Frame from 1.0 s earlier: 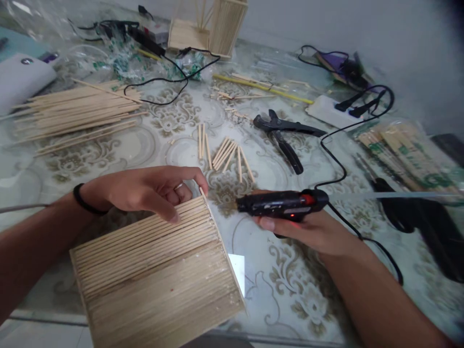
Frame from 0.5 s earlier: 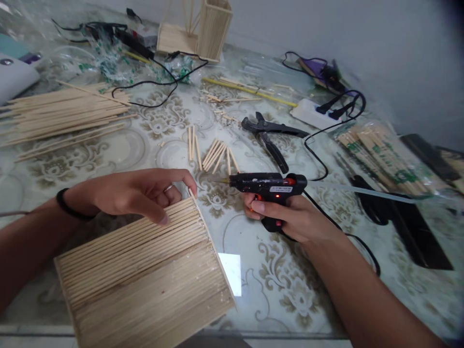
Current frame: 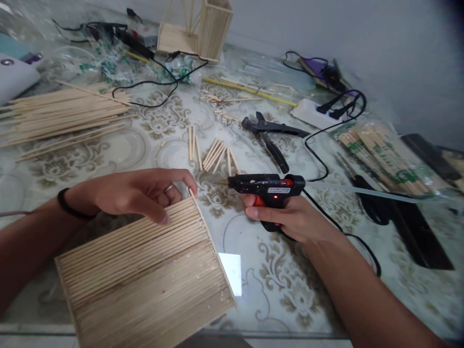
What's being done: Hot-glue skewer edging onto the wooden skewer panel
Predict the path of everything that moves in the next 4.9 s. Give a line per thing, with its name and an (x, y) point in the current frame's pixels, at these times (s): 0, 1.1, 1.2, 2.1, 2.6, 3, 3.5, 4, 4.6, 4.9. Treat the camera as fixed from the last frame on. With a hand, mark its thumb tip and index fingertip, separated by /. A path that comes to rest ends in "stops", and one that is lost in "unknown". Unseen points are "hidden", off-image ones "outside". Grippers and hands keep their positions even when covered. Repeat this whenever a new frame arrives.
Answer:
wooden skewer panel: (146, 276) (150, 278) (151, 276) (225, 262) (213, 237) (218, 232) (221, 234) stops
black hot glue gun with orange trigger: (270, 190) (284, 193) (287, 188) (276, 154) (274, 163) stops
left hand: (177, 224)/(199, 196) (175, 223)/(197, 198) (173, 223)/(196, 194) (183, 202)/(180, 153) (161, 202)/(157, 152) (168, 195)/(158, 158) (173, 195)/(164, 156) (172, 198)/(164, 160) (170, 202)/(161, 168) (172, 198)/(163, 168)
right hand: (243, 211)/(247, 207) (252, 209)/(258, 214) (255, 198)/(258, 208) (279, 157)/(271, 163) (294, 154)/(299, 177) (298, 173)/(282, 208) (269, 189)/(257, 176) (269, 188)/(261, 182) (268, 191)/(261, 187) (270, 190)/(264, 186)

